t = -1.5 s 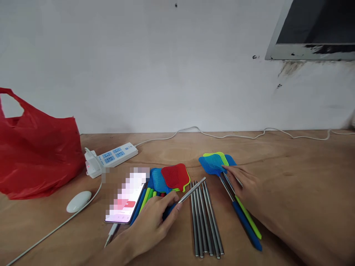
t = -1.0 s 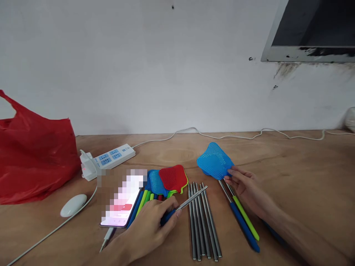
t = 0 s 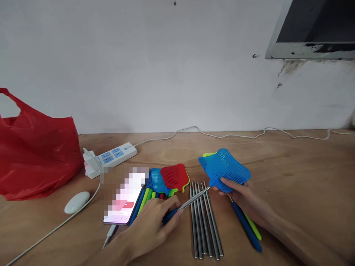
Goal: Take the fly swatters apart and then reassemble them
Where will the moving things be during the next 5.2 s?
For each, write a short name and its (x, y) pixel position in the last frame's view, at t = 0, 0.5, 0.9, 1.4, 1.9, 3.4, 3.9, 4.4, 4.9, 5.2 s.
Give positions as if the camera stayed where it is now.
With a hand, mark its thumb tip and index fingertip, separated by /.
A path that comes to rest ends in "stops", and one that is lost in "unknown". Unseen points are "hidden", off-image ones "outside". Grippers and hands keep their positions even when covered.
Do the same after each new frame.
blue fly swatter head: (227, 170) (227, 171) (226, 174) (226, 176) (234, 163) (207, 161) (211, 161) (208, 166) stops
metal rod with blue grip: (184, 205) (184, 203) (184, 204) (183, 205) (191, 199) (240, 216) (236, 213) (237, 212) (241, 227) (241, 227)
red handle grip: (161, 196) (161, 196) (161, 196) (161, 196) (161, 196) (161, 196) (161, 196) (161, 196) (168, 225) (169, 225)
left hand: (182, 211)/(178, 218) (181, 210)/(179, 216) (181, 210)/(182, 215) (182, 211)/(181, 218) (182, 210)/(182, 216) (169, 195)/(168, 197) (166, 194)/(160, 199) (167, 198)/(159, 208) (172, 208)/(163, 218) (174, 212)/(166, 221)
right hand: (221, 178)/(220, 179) (221, 180)/(223, 179) (219, 185)/(221, 186) (217, 188)/(221, 195) (227, 172)/(227, 178) (217, 184)/(216, 171) (221, 184)/(222, 170) (222, 186)/(218, 177) (213, 194)/(207, 198) (211, 188)/(210, 193)

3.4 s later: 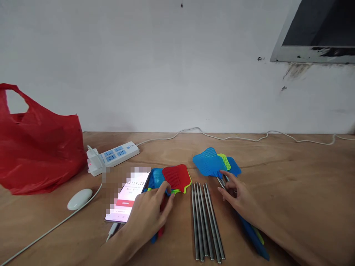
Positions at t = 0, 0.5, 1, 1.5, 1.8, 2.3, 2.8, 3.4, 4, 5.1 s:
metal rod with blue grip: (244, 219) (239, 216) (240, 215) (247, 230) stops
red handle grip: (161, 230) (161, 230) (161, 230) (169, 225) (171, 225) (168, 221) (167, 212) (172, 212) (176, 205) (188, 213)
telescopic metal rod: (198, 222) (198, 222) (198, 222) (198, 222) (198, 222) (198, 222) (198, 222) (199, 216) (205, 181) (209, 195)
left hand: (171, 194)/(169, 196) (167, 194)/(161, 198) (168, 198)/(161, 208) (173, 208)/(164, 218) (176, 212)/(167, 221) (169, 210)/(163, 219) (172, 202)/(165, 211) (175, 209)/(169, 217) (179, 208)/(175, 215) (191, 218)/(183, 218)
right hand: (219, 186)/(218, 173) (223, 186)/(224, 171) (224, 188)/(220, 179) (215, 196)/(209, 199) (213, 190)/(212, 195) (188, 197)/(196, 202) (191, 198)/(196, 199) (195, 196)/(202, 200) (213, 171)/(211, 174) (202, 200)/(196, 203)

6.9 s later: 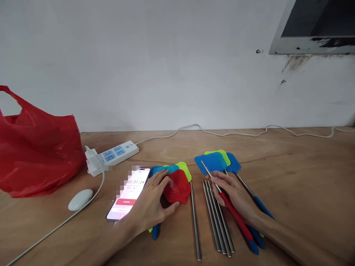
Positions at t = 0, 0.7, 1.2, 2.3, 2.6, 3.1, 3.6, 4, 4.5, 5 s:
red fly swatter head: (176, 186) (176, 186) (175, 182) (174, 181) (173, 174) (167, 178) (170, 181) (171, 184) (189, 154) (234, 165)
red handle grip: (236, 215) (208, 200) (245, 221) (249, 225) (249, 224) (247, 227) (251, 236) (253, 240) (249, 227) (181, 195)
telescopic metal rod: (211, 177) (224, 170) (206, 190) (204, 202) (205, 194) (204, 199) (205, 203) (206, 205) (218, 187) (200, 184)
left hand: (176, 201)/(173, 190) (177, 203)/(170, 190) (179, 196)/(171, 181) (180, 193)/(170, 180) (174, 184)/(169, 176) (164, 174)/(160, 161) (168, 179)/(163, 163) (169, 181)/(164, 164) (156, 169)/(159, 162) (182, 194)/(181, 201)
right hand: (210, 174)/(208, 181) (219, 172)/(216, 176) (206, 190)/(198, 193) (204, 206)/(203, 208) (205, 198)/(203, 200) (201, 202)/(195, 208) (201, 206)/(194, 213) (200, 207)/(196, 217) (211, 180)/(205, 180) (213, 178)/(207, 175)

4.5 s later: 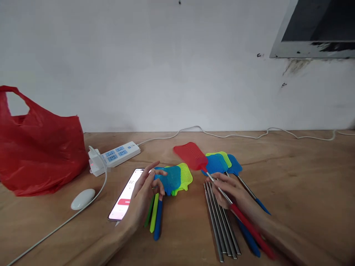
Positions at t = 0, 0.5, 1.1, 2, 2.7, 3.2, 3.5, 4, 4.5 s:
red fly swatter head: (191, 155) (235, 166) (221, 165) (238, 163) (250, 171) (231, 182) (224, 186) (227, 183) (226, 168)
red handle grip: (251, 228) (182, 196) (169, 198) hidden (156, 215) (174, 214) (167, 214) (164, 212) (178, 209)
telescopic metal rod: (219, 188) (202, 185) (192, 184) (196, 193) (196, 200) (194, 205) (192, 203) (190, 199) (197, 193)
left hand: (158, 169)/(160, 163) (184, 194)/(182, 202) (180, 194)/(177, 203) (181, 211)/(177, 220) (159, 219)/(157, 226) (180, 215)/(175, 224) (175, 214)/(170, 227) (175, 210)/(167, 226) (184, 207)/(182, 221)
right hand: (212, 181)/(206, 181) (214, 179)/(208, 177) (231, 169)/(237, 148) (212, 189)/(212, 192) (234, 186)/(230, 191) (211, 198)/(210, 205) (213, 194)/(206, 187) (224, 174)/(222, 182) (209, 178)/(203, 180)

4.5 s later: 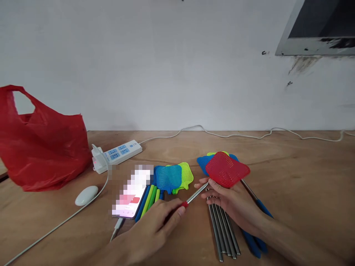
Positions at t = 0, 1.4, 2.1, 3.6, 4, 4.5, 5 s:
red fly swatter head: (227, 169) (219, 163) stops
red handle grip: (179, 209) (258, 229) (269, 245) stops
telescopic metal rod: (197, 193) (235, 191) hidden hidden hidden hidden hidden
blue handle grip: (162, 195) (161, 220) (164, 221) (175, 204) (175, 207) (177, 203) (176, 198)
telescopic metal rod: hidden (217, 220) (217, 220) (214, 213) (218, 197) (208, 182) (208, 189)
left hand: (184, 207)/(183, 220) (170, 205)/(158, 213) (172, 211)/(161, 219) (177, 207)/(169, 214) (179, 207)/(171, 214) (178, 205)/(172, 211) (176, 201)/(170, 208)
right hand: (210, 179)/(204, 180) (225, 175)/(231, 159) (215, 187)/(215, 187) (209, 197)/(208, 190) (217, 174)/(215, 173) (220, 173)/(221, 173) (220, 175)/(220, 178)

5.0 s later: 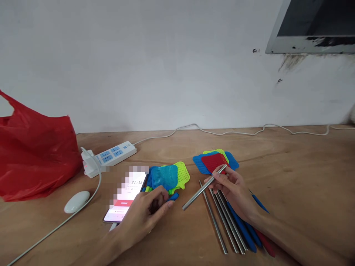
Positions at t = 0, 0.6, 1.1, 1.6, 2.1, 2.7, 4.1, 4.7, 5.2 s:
blue handle grip: (171, 198) (172, 204) (172, 205) (173, 214) (214, 233) (229, 236) (259, 245) (256, 240) (259, 245)
telescopic metal rod: (204, 187) (204, 182) (202, 185) (200, 198) (212, 184) (212, 187) (209, 215) (209, 209) (211, 212)
blue fly swatter head: (164, 177) (164, 177) (164, 177) (164, 177) (165, 178) (169, 188) (173, 184) (168, 182) (171, 186)
left hand: (172, 201)/(166, 208) (174, 206)/(167, 211) (174, 208)/(167, 213) (177, 215)/(170, 218) (162, 199)/(169, 179) (166, 206)/(166, 184) (171, 200)/(162, 188) (164, 185)/(163, 167) (167, 193)/(164, 172)
right hand: (215, 172)/(216, 175) (215, 172)/(216, 175) (211, 178)/(214, 181) (200, 204)/(202, 198) (210, 173)/(209, 181) (207, 176)/(204, 185) (199, 208)/(192, 220) (199, 203)/(192, 213) (197, 203)/(191, 216)

